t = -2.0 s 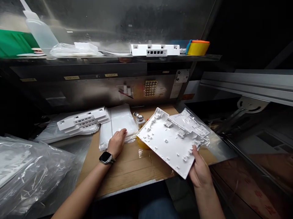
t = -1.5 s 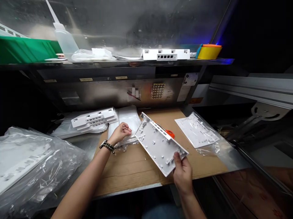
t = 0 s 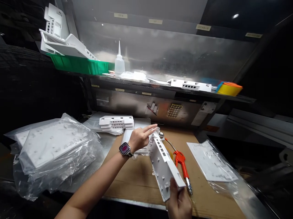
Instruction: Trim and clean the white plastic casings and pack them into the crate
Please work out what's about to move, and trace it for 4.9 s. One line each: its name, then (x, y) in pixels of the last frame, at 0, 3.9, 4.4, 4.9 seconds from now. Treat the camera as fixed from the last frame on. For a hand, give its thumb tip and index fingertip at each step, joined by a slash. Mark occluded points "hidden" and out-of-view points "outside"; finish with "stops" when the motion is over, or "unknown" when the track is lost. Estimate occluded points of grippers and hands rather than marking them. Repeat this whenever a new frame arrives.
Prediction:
white plastic casing: (165, 165) hidden hidden (67, 138)
white plastic casing: hidden hidden (148, 162) (127, 172)
clear plastic bag: (144, 143) hidden hidden (76, 139)

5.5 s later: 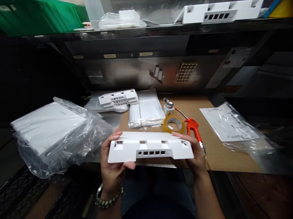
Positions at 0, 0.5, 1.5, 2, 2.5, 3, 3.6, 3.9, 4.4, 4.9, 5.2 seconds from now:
white plastic casing: (150, 147) (154, 143) (148, 143) (151, 144) (153, 143) (139, 140) (126, 137) (124, 136) (125, 136) (125, 139) (129, 140)
small white wipe: hidden hidden hidden hidden hidden (170, 124) (173, 103) (171, 103) (174, 102) (173, 100) (157, 114)
left hand: (134, 163)/(117, 136) (114, 136)/(132, 132) (106, 145)/(122, 136) (133, 148)/(134, 146) (133, 151)/(136, 147) unknown

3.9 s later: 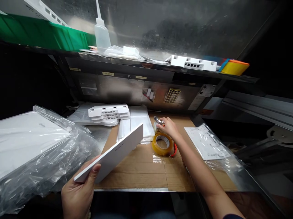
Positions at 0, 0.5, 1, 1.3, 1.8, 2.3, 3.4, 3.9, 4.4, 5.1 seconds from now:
white plastic casing: (112, 154) (115, 155) (114, 159) (119, 159) (124, 155) (121, 153) (126, 157) (131, 148) (127, 147) (116, 152)
small white wipe: (160, 121) (163, 120) (163, 120) (149, 132) (118, 163) (120, 162) (162, 134) (174, 141) (115, 182) (163, 146)
left hand: (98, 163)/(94, 159) (103, 166)/(102, 161) (104, 172)/(104, 167) (110, 175)/(111, 170) (116, 171)/(113, 169) (116, 172)/(112, 173) (106, 169)/(96, 173) (106, 148)/(118, 140) (116, 155)/(120, 134) (89, 164)/(92, 142)
right hand: (158, 125)/(160, 121) (164, 121)/(163, 118) (164, 120)/(162, 119) (151, 136)/(149, 134) (123, 165)/(118, 164) (124, 163)/(120, 163) (165, 135)/(159, 134) (174, 144)/(170, 141) (116, 185)/(112, 183) (163, 149)/(162, 148)

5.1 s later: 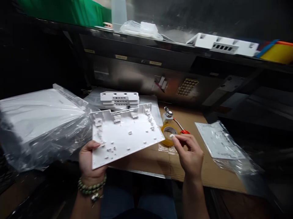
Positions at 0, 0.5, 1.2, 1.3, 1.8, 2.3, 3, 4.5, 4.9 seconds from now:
white plastic casing: (126, 135) (124, 139) (132, 156) (132, 155) (137, 158) (143, 153) (134, 151) hidden hidden
orange air blow gun: (185, 133) (185, 133) (185, 133) (185, 133) (185, 133) (185, 133) (187, 138) hidden (154, 194)
small white wipe: (172, 136) (163, 142) (165, 127) (166, 126) (133, 131) (158, 121) (169, 134) stops
left hand: (101, 141)/(104, 122) (102, 141)/(95, 122) (106, 159)/(113, 130) (107, 161)/(117, 131) (134, 168)/(129, 136) (128, 163)/(128, 135) (101, 148)/(117, 133) unknown
right hand: (173, 139)/(172, 137) (166, 144)/(163, 142) (168, 128)/(165, 127) (170, 129)/(167, 127) (141, 135)/(138, 131) (162, 126)/(161, 123) (185, 144)/(189, 141) outside (153, 206)/(149, 200)

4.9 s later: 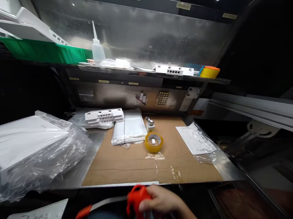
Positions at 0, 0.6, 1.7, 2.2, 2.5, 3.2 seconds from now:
white plastic casing: hidden hidden (171, 146) (168, 147) (160, 141) (150, 137)
orange air blow gun: (139, 198) (168, 141) hidden hidden hidden (167, 141)
right hand: (137, 209)/(137, 209) (167, 143)/(167, 143) (190, 151)/(182, 147) (186, 151)/(180, 148) (173, 147)/(171, 143) (156, 147)/(154, 144)

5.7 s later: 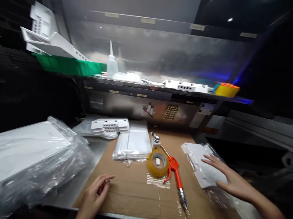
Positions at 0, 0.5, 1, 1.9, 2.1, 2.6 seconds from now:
white plastic casing: (110, 124) (107, 122) (111, 119) (118, 178) (119, 178) (122, 176)
clear plastic bag: (211, 173) (197, 168) stops
left hand: (110, 182)/(114, 177) (106, 186)/(114, 184) (95, 178)/(96, 169) (90, 156)/(111, 159) (90, 160)/(111, 159) (88, 160)/(105, 156)
right hand: (211, 180)/(200, 162) (123, 115)/(126, 121) (131, 113)/(134, 118) (169, 186)/(164, 189) (171, 186)/(167, 188) (167, 180)/(163, 179)

